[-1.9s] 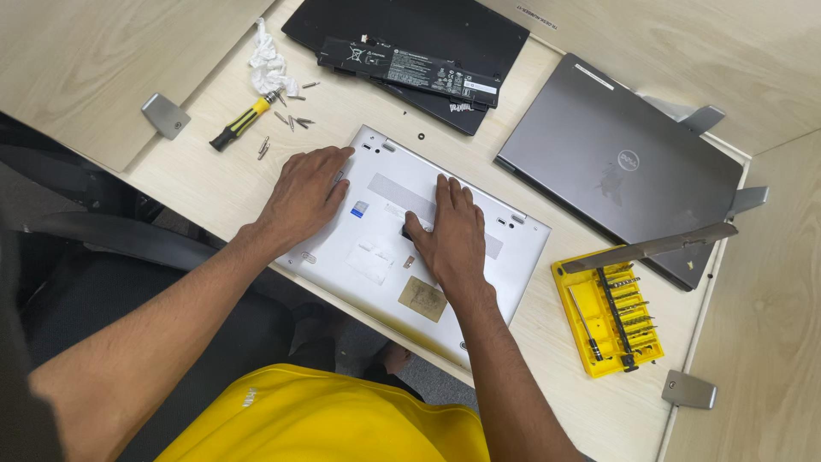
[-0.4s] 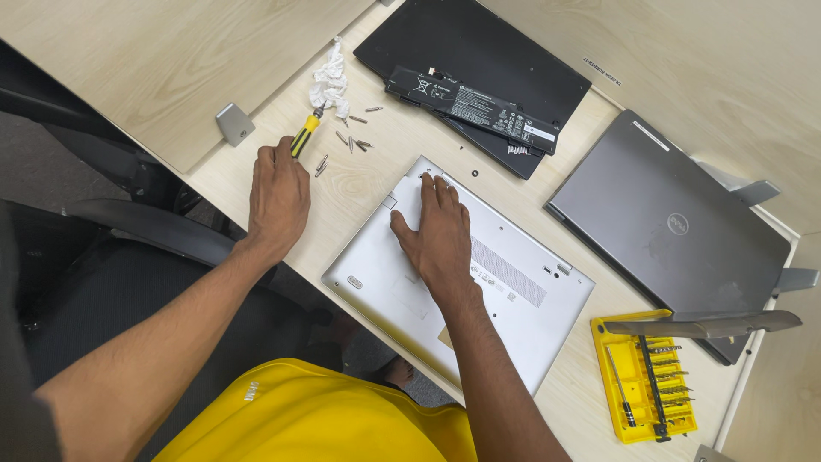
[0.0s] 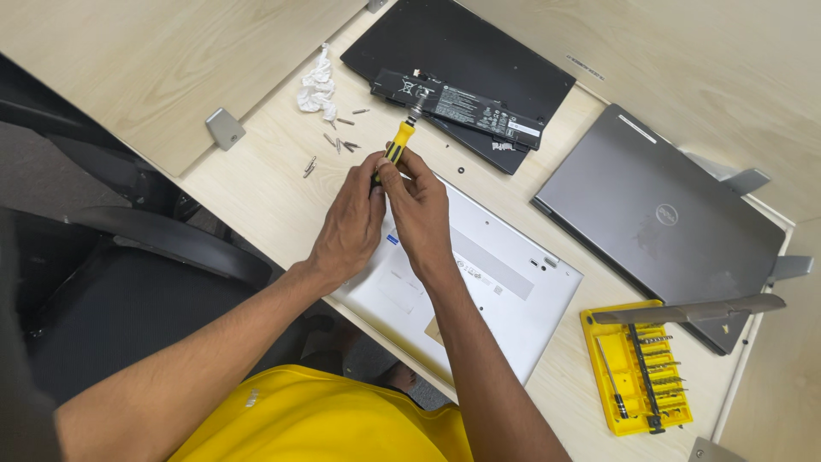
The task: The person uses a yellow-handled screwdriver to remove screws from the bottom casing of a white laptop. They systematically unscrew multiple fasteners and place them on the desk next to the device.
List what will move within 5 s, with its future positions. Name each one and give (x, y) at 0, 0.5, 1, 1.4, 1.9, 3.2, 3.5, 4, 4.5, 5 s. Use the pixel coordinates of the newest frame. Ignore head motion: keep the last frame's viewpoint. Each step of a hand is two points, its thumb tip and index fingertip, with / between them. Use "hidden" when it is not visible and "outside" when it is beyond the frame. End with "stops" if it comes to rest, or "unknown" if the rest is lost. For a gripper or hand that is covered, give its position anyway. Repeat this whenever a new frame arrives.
yellow and black screwdriver: (398, 145) (434, 187) (448, 192) (449, 161) (434, 142) (420, 126) (414, 122) (409, 123) (414, 121) (406, 120)
left hand: (377, 192)/(380, 153) (394, 199)/(412, 161) (415, 206)/(419, 184) (387, 192)/(383, 156) (392, 186)/(388, 161) (393, 177)/(387, 164) (393, 177)/(388, 164) (398, 164)/(397, 147) (405, 158)/(411, 142) (409, 156)/(414, 133)
right hand: (384, 163)/(380, 149) (426, 205)/(427, 187) (461, 189)/(457, 186) (463, 155)/(459, 158) (437, 133)/(440, 137) (422, 113)/(424, 121) (410, 115)/(418, 121) (407, 128)/(413, 115) (404, 123)/(435, 78) (411, 125)/(403, 97)

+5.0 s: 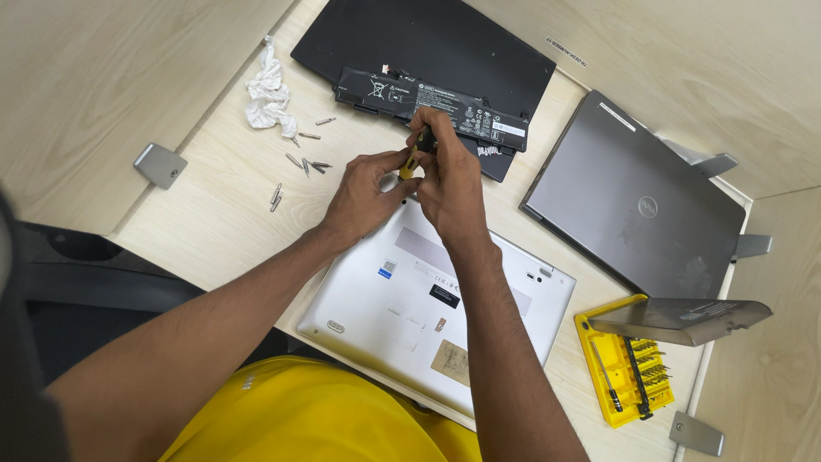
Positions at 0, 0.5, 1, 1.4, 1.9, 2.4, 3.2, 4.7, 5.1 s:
left hand: (414, 185)/(416, 157) (410, 173)/(399, 167) (408, 175)/(400, 184) (400, 189)/(402, 186) (403, 188)/(406, 187) (400, 185)/(412, 176) stops
right hand: (419, 156)/(412, 127) (400, 149)/(404, 117) (400, 156)/(404, 123) (399, 154)/(404, 121) (404, 154)/(410, 119) (417, 153)/(412, 115) (413, 143)/(411, 108) (415, 146)/(412, 116) (411, 148)/(407, 122)

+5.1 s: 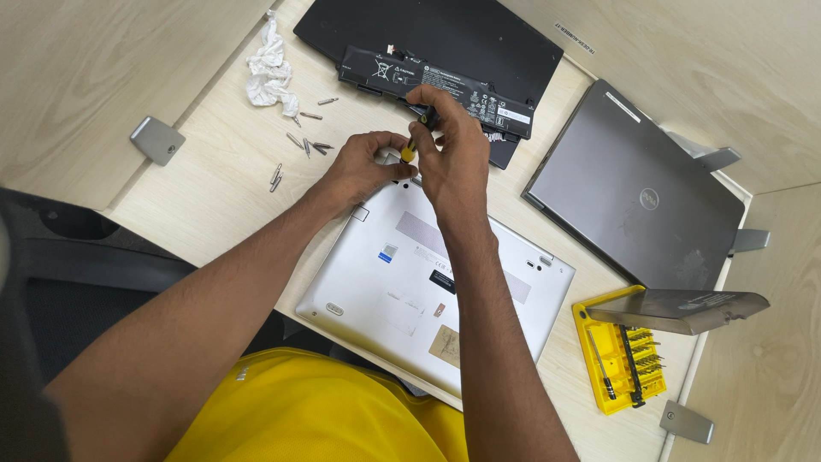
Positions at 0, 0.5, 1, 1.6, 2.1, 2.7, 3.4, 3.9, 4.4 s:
yellow and black screwdriver: (418, 135) (418, 136) (416, 135) (423, 135) (421, 140) (423, 140) (428, 140) (434, 141) (435, 135)
left hand: (408, 175)/(406, 156) (411, 178)/(408, 154) (408, 172)/(411, 157) (402, 174)/(409, 143) (399, 164)/(413, 153) (398, 162)/(411, 154) (386, 151)/(408, 143) (397, 170)/(404, 168) (393, 169)/(394, 156)
right hand: (411, 128)/(409, 100) (413, 125)/(412, 99) (409, 122)/(402, 101) (423, 131)/(417, 109) (436, 136)/(414, 121) (435, 138)/(417, 115) (440, 143)/(427, 112) (446, 141)/(432, 107) (447, 137)/(439, 100)

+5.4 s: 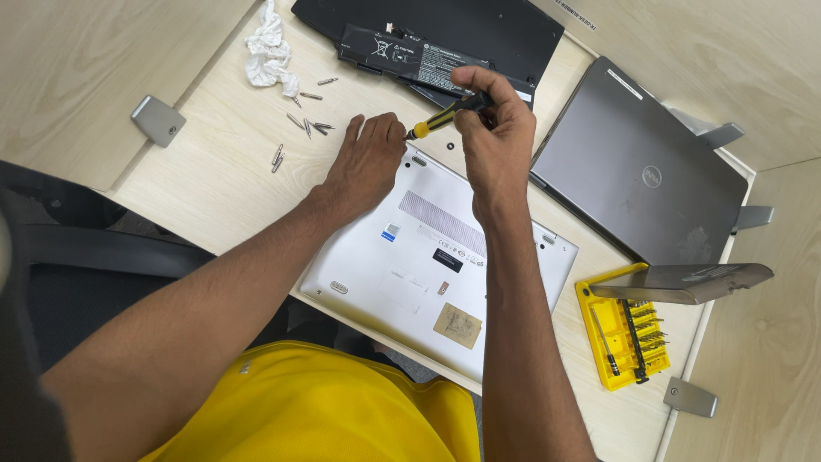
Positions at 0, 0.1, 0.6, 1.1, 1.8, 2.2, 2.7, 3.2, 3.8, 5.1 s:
yellow and black screwdriver: (445, 117) (446, 117) (450, 119) (454, 120) (487, 125) (586, 205) (598, 213) (536, 176) (532, 172) (529, 184)
left hand: (395, 149)/(396, 139) (399, 153)/(395, 139) (393, 154)/(394, 153) (398, 133)/(388, 128) (373, 109)/(373, 105) (492, 178)/(495, 174) (474, 198)/(482, 178) (463, 198)/(468, 179) (464, 197)/(470, 180) (478, 192)/(506, 176)
right hand: (457, 120)/(454, 79) (457, 120)/(452, 78) (462, 122)/(458, 83) (467, 123)/(465, 83) (506, 118)/(518, 85) (605, 195)/(618, 175) (617, 203)/(627, 183) (551, 165)/(559, 142) (544, 159)/(548, 136) (541, 169)/(537, 149)

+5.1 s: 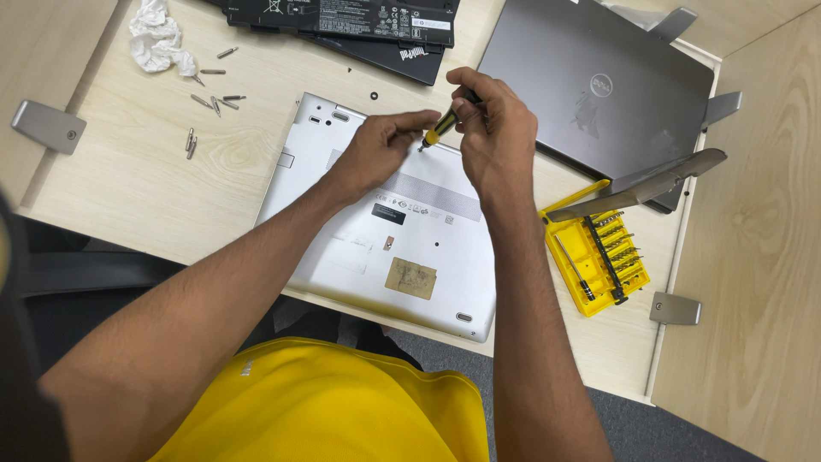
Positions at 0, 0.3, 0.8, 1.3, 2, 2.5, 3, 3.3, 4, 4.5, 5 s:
left hand: (408, 140)/(437, 117) (395, 128)/(422, 106) (398, 129)/(426, 112) (405, 133)/(429, 115) (403, 133)/(429, 117) (403, 132)/(430, 117) (406, 136)/(430, 120) (420, 146)/(434, 133) (404, 117)/(421, 101) (406, 120)/(421, 105) (433, 142)/(443, 125)
right hand: (458, 100)/(450, 78) (463, 96)/(456, 75) (466, 97)/(455, 77) (463, 98)/(447, 76) (472, 100)/(459, 69) (472, 99)/(460, 70) (471, 103)/(461, 74) (480, 103)/(470, 75) (478, 103)/(491, 79) (475, 105)/(489, 81) (452, 108)/(455, 82)

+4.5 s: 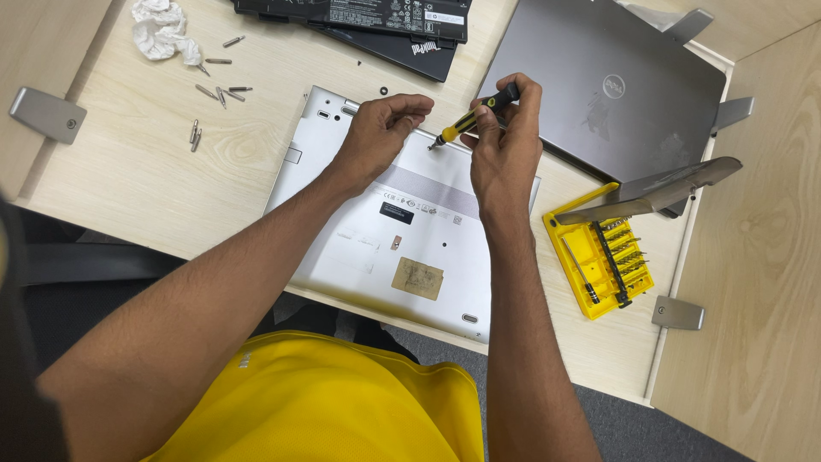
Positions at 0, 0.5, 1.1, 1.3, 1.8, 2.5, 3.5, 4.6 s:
left hand: (413, 120)/(429, 105) (440, 142)/(451, 126) (443, 143)/(441, 130) (442, 132)/(443, 100) (442, 137)/(448, 124) (443, 133)/(451, 125) (445, 142)/(452, 131) (442, 147)/(452, 124)
right hand: (486, 108)/(500, 84) (462, 109)/(467, 83) (447, 107)/(478, 70) (458, 103)/(480, 77) (453, 97)/(461, 83) (462, 97)/(474, 88) (453, 100)/(465, 86) (460, 98)/(478, 85)

